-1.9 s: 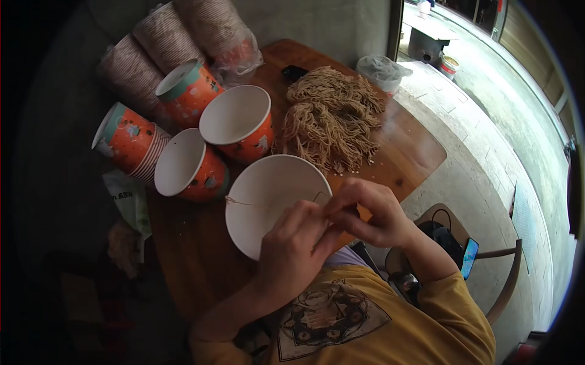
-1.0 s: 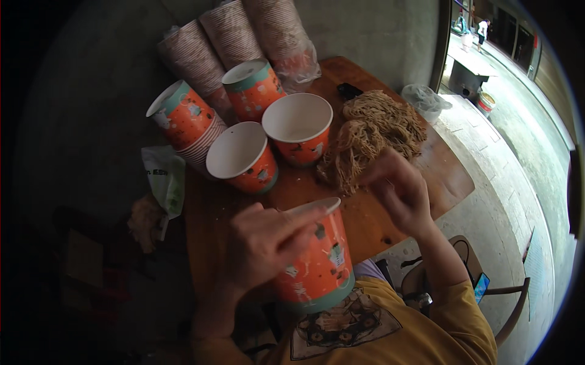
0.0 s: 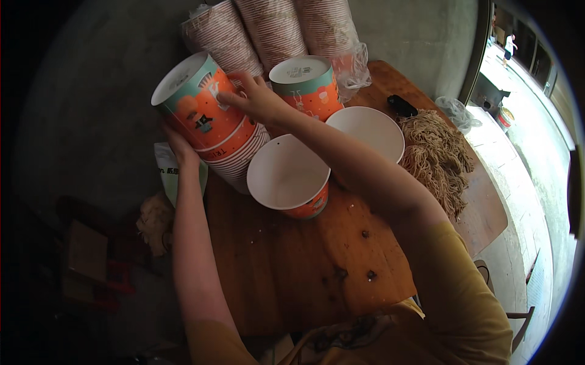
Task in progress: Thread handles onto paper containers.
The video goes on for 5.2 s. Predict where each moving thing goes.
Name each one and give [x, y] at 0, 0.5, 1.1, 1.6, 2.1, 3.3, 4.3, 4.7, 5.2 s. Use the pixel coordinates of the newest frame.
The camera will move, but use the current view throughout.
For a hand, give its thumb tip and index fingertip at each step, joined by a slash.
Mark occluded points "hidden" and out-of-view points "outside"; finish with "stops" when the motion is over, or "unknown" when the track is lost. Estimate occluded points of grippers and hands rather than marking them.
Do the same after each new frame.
orange paper bucket: [203, 108] [207, 119] [217, 115] stops
orange paper bucket: [289, 176] [289, 176] [295, 177] [315, 215] [310, 218] [321, 223] [321, 223] [321, 223] [328, 243]
strand of twine: hidden hidden hidden hidden hidden [396, 249] [397, 255] [391, 248] [398, 236]
left hand: [158, 118]/[173, 107] [172, 141]/[180, 134] [254, 210]/[263, 206] [285, 259]/[299, 250] [279, 260]/[290, 256] [365, 280]/[362, 256] [355, 287]/[357, 281] [320, 261]/[327, 246] [334, 269]/[341, 238]
right hand: [218, 99]/[232, 77] [243, 114]/[246, 111] [447, 210]/[446, 205] [427, 215]/[427, 212] [414, 254]/[419, 248] [372, 291]/[368, 287] [365, 292]/[371, 286] [362, 282]/[366, 279] [358, 264]/[364, 262]

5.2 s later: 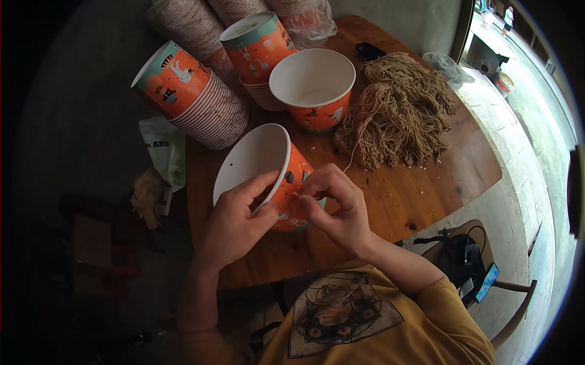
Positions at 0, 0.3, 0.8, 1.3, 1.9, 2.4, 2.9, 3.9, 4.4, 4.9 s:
orange paper bucket: [265, 175] [268, 176] [275, 174] [298, 179] [291, 185] [297, 204] [322, 216] [337, 189] [340, 185] [341, 184]
strand of twine: [347, 167] [346, 166] [312, 189] [337, 202] [362, 183] [361, 184] [353, 238] [379, 179] [408, 187] [396, 191]
left hand: [273, 204]/[281, 171] [277, 206]/[288, 176] [301, 202]/[310, 187] [327, 196]/[324, 194] [332, 188]/[333, 195] [324, 233]/[328, 225] [335, 197]/[339, 198] [393, 204]/[394, 202] [393, 199]/[396, 201] [391, 194]/[394, 196]
right hand: [303, 199]/[308, 198] [300, 199]/[307, 194] [316, 197]/[322, 192] [365, 206]/[368, 196] [337, 241]/[330, 235] [328, 318]/[303, 308] [360, 218]/[353, 203] [359, 138]/[352, 127] [407, 150]/[407, 141] [395, 213]/[401, 209]

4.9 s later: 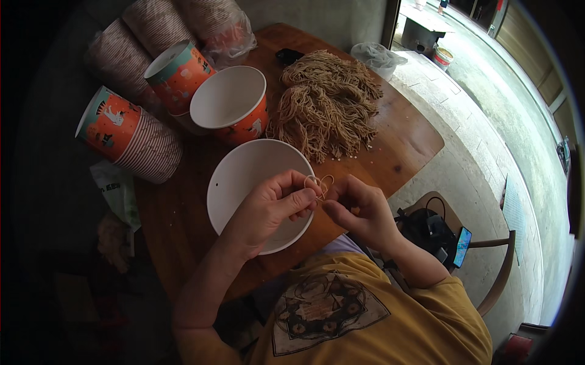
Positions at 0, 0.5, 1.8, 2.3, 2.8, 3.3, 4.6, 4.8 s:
orange paper bucket: [260, 193] [266, 190] [269, 191] [272, 190] stops
strand of twine: [319, 187] [323, 189] [325, 200] [326, 203] [330, 197] [330, 203] stops
left hand: [312, 191]/[317, 193] [315, 200]/[320, 194] [318, 209]/[314, 190] [319, 210]/[323, 190] [316, 211]/[316, 204] [320, 210]/[317, 203] [320, 209]/[320, 199] [319, 212]/[320, 207]
right hand: [324, 208]/[330, 203] [314, 228]/[322, 221] [330, 207]/[334, 197] [328, 211]/[336, 200] [330, 217]/[335, 207] [329, 219]/[337, 211] [330, 214]/[337, 208] [329, 214]/[338, 208]

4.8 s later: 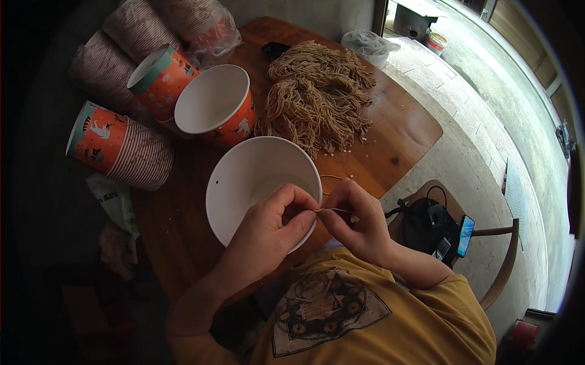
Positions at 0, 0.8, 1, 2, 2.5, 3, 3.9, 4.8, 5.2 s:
strand of twine: [324, 209] [323, 196] [325, 205] [328, 197] [330, 198] [329, 206] [325, 205] stops
left hand: [311, 215]/[313, 209] [313, 201]/[317, 209] [315, 199]/[319, 209] [317, 199]/[322, 207] [320, 201]/[325, 208] [318, 200]/[325, 207] [318, 210]/[315, 204] [313, 211]/[311, 207] [313, 212]/[311, 207]
right hand: [323, 215]/[332, 209] [330, 210]/[324, 205] [329, 216]/[329, 199] [336, 221]/[324, 206] [335, 222]/[329, 207] [329, 224]/[335, 214] [326, 214]/[328, 208] [326, 218]/[332, 201] [326, 222]/[334, 202]

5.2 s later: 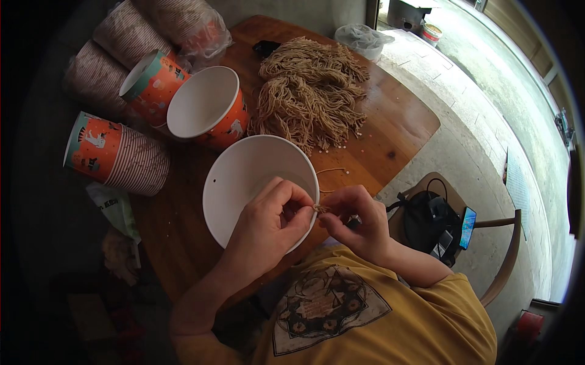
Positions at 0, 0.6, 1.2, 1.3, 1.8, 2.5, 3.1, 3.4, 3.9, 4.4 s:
orange paper bucket: [260, 193] [259, 193] [257, 193] [257, 193] [257, 193] [254, 190] [256, 190] [253, 193] [253, 196] [248, 189]
strand of twine: [320, 207] [319, 206] [319, 204] [318, 205] [317, 203] [318, 201] [319, 203] [320, 202] [327, 213] [331, 201]
left hand: [308, 211]/[305, 206] [310, 211]/[303, 204] [305, 207]/[303, 198] [305, 206]/[302, 197] [306, 206]/[302, 199] [297, 200]/[294, 196] [306, 205]/[301, 201] [308, 215]/[299, 202] [320, 225]/[325, 188] [301, 227]/[311, 197]
right hand: [321, 220]/[329, 200] [329, 208]/[329, 203] [326, 211]/[327, 204] [327, 211]/[326, 204] [328, 209]/[327, 202] [325, 210]/[332, 187] [330, 206]/[328, 198] [335, 204]/[334, 194] [344, 215]/[342, 200] [338, 249]/[336, 243]

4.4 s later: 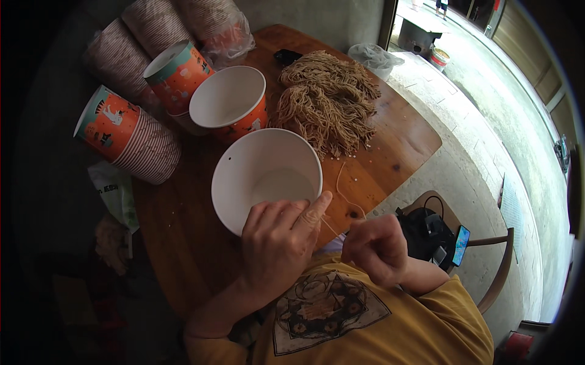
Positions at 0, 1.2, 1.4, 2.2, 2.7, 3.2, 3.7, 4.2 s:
orange paper bucket: [267, 182] [227, 186] [229, 180] [230, 174] [233, 171] [233, 172] [230, 170] [235, 176]
strand of twine: [346, 199] [270, 168] [274, 171] [256, 168] [251, 167] [250, 167] [242, 163] [265, 164]
left hand: [313, 224]/[326, 195] [168, 195]/[178, 190] [225, 202]/[228, 194] [260, 204]/[259, 170] [261, 205]/[259, 168] [261, 203]/[258, 166] [258, 179]/[259, 179] [250, 164]/[253, 169]
right hand: [350, 243]/[351, 235] [381, 142]/[364, 137] [371, 132]/[354, 141] [292, 198]/[290, 193] [282, 189]/[282, 182] [279, 187]/[277, 181] [276, 185]/[277, 179] [296, 196]/[296, 190]

